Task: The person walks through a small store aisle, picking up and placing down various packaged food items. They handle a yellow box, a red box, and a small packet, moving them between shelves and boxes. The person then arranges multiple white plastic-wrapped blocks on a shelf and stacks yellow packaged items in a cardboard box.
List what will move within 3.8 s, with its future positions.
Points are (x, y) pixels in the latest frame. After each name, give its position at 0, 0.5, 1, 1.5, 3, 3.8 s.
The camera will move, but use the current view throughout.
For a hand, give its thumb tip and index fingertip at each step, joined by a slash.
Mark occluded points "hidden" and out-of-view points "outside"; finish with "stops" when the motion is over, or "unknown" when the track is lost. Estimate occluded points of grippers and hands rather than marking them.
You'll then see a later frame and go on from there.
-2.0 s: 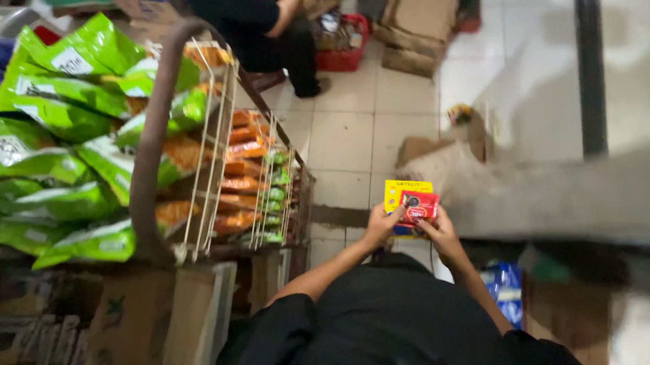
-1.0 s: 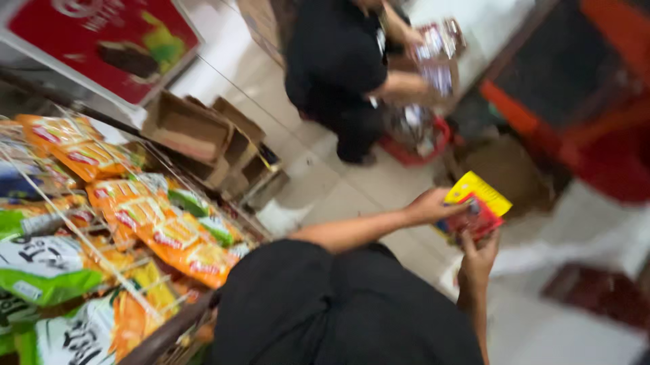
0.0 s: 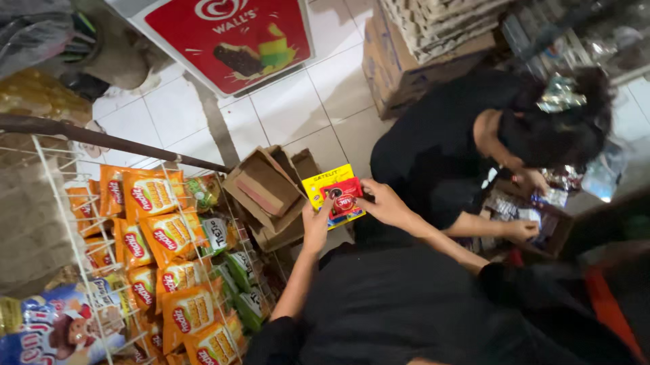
yellow Satelit packet: (332, 193) (259, 141) outside outside outside outside
red ABC sachet: (343, 198) (271, 144) (267, 1) outside outside outside
left hand: (330, 198)/(333, 196) (265, 149)/(262, 147) (259, 5)/(258, 6) outside outside outside
right hand: (356, 202)/(353, 188) (278, 138)/(272, 129) outside outside outside outside

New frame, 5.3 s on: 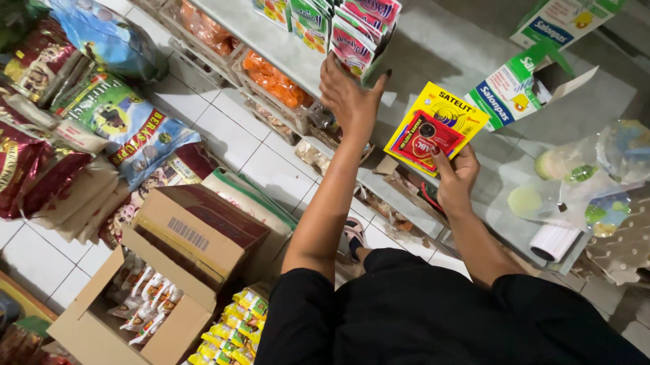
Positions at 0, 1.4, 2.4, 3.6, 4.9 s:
yellow Satelit packet: (438, 127) (402, 91) hidden hidden hidden
red ABC sachet: (428, 141) (390, 104) outside outside outside
left hand: (385, 77)/(328, 55) (386, 122)/(371, 101) (316, 358)/(318, 348) outside outside
right hand: (435, 150)/(444, 137) (398, 126)/(397, 114) outside/(316, 360) outside outside

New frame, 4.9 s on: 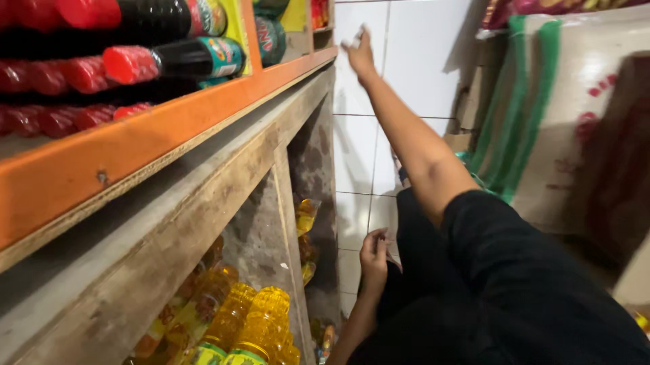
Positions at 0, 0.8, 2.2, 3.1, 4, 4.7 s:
left hand: (383, 240)/(385, 231) outside outside outside outside outside
right hand: (340, 38)/(364, 17) outside outside outside outside outside

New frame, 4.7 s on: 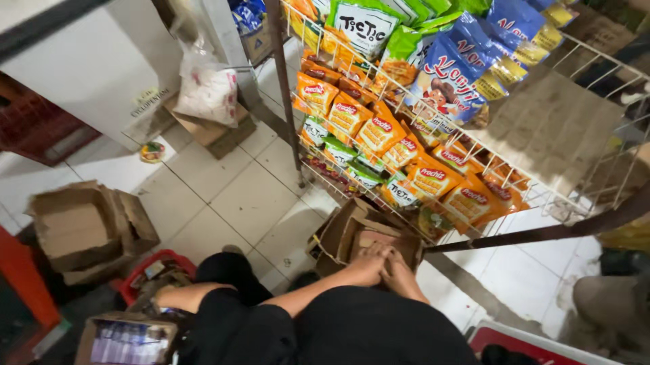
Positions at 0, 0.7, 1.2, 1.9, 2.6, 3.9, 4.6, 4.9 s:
left hand: (378, 270)/(391, 244) (273, 145)/(270, 118) (239, 89)/(247, 68) (281, 20)/(301, 2) outside outside outside outside
right hand: (381, 266)/(384, 248) (271, 150)/(275, 133) (237, 87)/(242, 83) (280, 19)/(298, 11) outside (402, 22)/(407, 28) outside outside

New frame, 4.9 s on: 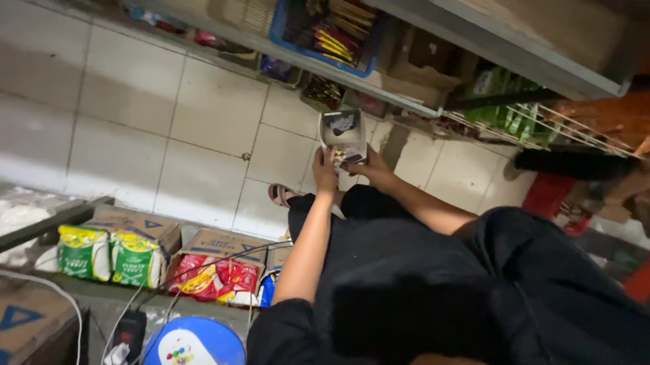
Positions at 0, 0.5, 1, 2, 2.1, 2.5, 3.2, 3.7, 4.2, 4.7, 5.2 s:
small open black and white carton: (342, 138) (331, 137) (473, 101) (317, 3) (311, 4) hidden hidden hidden hidden hidden hidden
left hand: (331, 150)/(329, 146) (323, 165)/(304, 144) (390, 139)/(382, 90) (280, 171)/(274, 159) (275, 172)/(268, 161) (227, 184)/(198, 165) (61, 272)/outside outside outside outside outside
right hand: (349, 168)/(351, 146) (349, 181)/(347, 144) (434, 163)/(498, 115) (318, 32)/(330, 26) (316, 31)/(327, 25) (234, 162)/(218, 144) (58, 258)/(19, 262) outside outside outside outside

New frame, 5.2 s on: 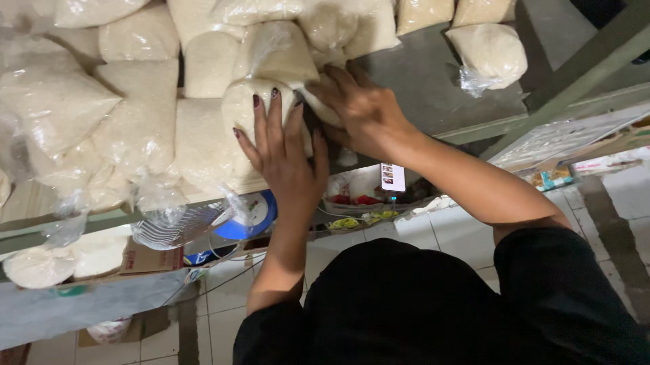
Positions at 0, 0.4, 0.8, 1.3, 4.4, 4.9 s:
small plastic bag of sugar: (325, 103) (421, 46) (421, 41) (441, 41) stops
small plastic bag of sugar: (330, 22) (330, 22) (330, 22) (314, 30) (346, 68) hidden
small plastic bag of sugar: (259, 120) (259, 120) (263, 119) (282, 117) (298, 118) hidden
left hand: (316, 134)/(298, 107) (319, 125)/(301, 102) (320, 135)/(303, 110) (290, 144)/(249, 120) (275, 189)/(233, 155) (242, 208)/(219, 190)
right hand: (331, 129)/(312, 79) (423, 71)/(419, 28) (425, 62)/(417, 31) (328, 53)/(301, 4) (282, 180)/(234, 100) unknown

